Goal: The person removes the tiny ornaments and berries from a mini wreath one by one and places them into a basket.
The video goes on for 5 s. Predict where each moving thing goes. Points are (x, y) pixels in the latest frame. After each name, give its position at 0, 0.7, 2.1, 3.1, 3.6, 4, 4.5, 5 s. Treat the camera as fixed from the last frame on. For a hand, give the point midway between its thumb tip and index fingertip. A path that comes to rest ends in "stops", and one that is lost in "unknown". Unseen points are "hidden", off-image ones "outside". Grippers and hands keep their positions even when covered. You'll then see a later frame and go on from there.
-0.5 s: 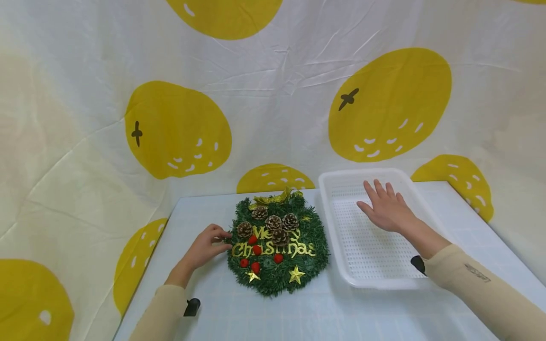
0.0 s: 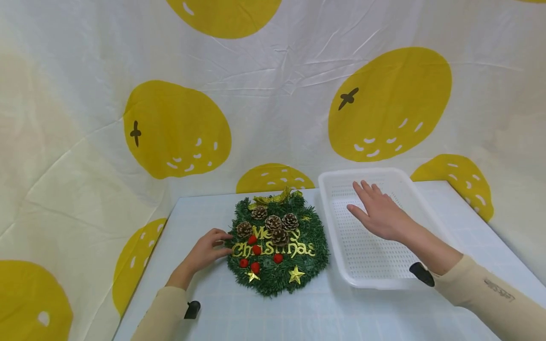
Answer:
small red berry: (278, 258) (278, 258) (278, 258) (278, 258) (277, 258) (274, 250) (278, 223) (298, 193)
right hand: (352, 198) (312, 231) (277, 260) (275, 261) (275, 261) (271, 253) (275, 226) (296, 195)

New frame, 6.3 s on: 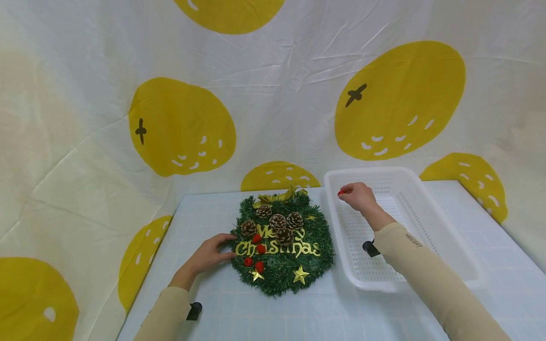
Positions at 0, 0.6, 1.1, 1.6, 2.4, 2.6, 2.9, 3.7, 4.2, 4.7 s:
small red berry: (340, 193) (343, 203) (340, 211) (341, 215) stops
right hand: (342, 194) (344, 205) (345, 206) (347, 198) (340, 188) (333, 194) (322, 201) (286, 223) (280, 234) (280, 237)

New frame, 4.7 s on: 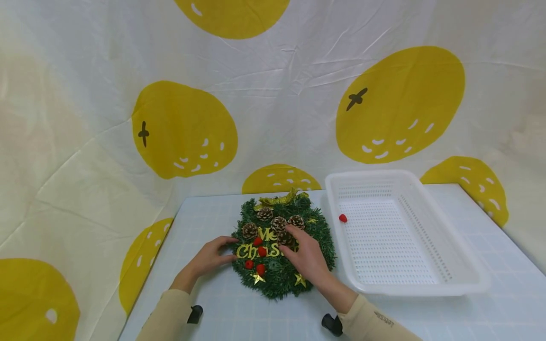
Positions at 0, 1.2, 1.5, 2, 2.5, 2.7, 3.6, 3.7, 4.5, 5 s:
brown pine cone: (286, 238) (285, 238) (285, 238) (283, 236) (276, 227) (276, 219) (294, 193) (298, 189) (330, 175) (345, 179)
right hand: (281, 239) (281, 239) (281, 239) (278, 237) (272, 228) (272, 220) (291, 193) (295, 190) (328, 175) (345, 178)

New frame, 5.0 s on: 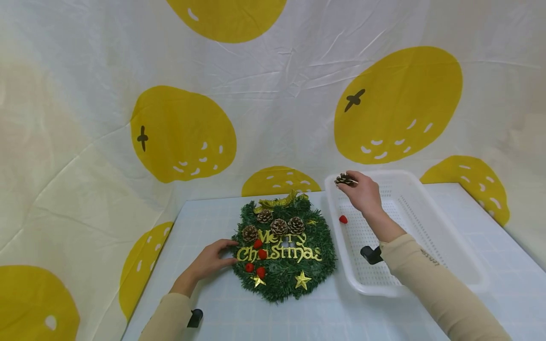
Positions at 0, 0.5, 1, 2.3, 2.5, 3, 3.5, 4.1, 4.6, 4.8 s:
brown pine cone: (345, 180) (351, 187) (353, 194) (352, 201) (352, 202) (350, 208) stops
right hand: (345, 179) (352, 186) (353, 193) (352, 202) (352, 203) (353, 204) (351, 197) (327, 200) (309, 215) (301, 219)

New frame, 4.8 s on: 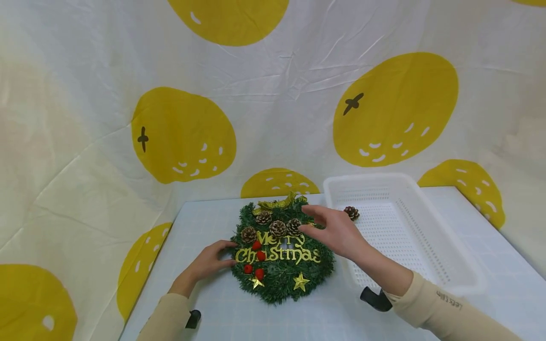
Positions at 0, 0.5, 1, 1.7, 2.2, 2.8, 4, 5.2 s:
right hand: (300, 221) (282, 240) (269, 255) (258, 267) (256, 273) (253, 276) stops

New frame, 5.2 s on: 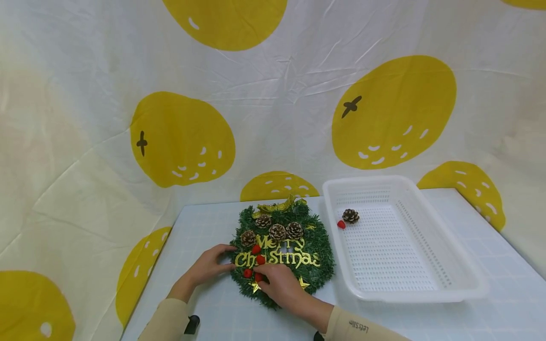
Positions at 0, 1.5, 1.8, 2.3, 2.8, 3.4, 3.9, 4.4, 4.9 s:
small red berry: (258, 277) (274, 233) (277, 224) (281, 216) (291, 203) (302, 196) (311, 189) (329, 188) (346, 193)
right hand: (253, 281) (270, 236) (272, 226) (276, 217) (288, 205) (299, 196) (309, 190) (328, 189) (347, 193)

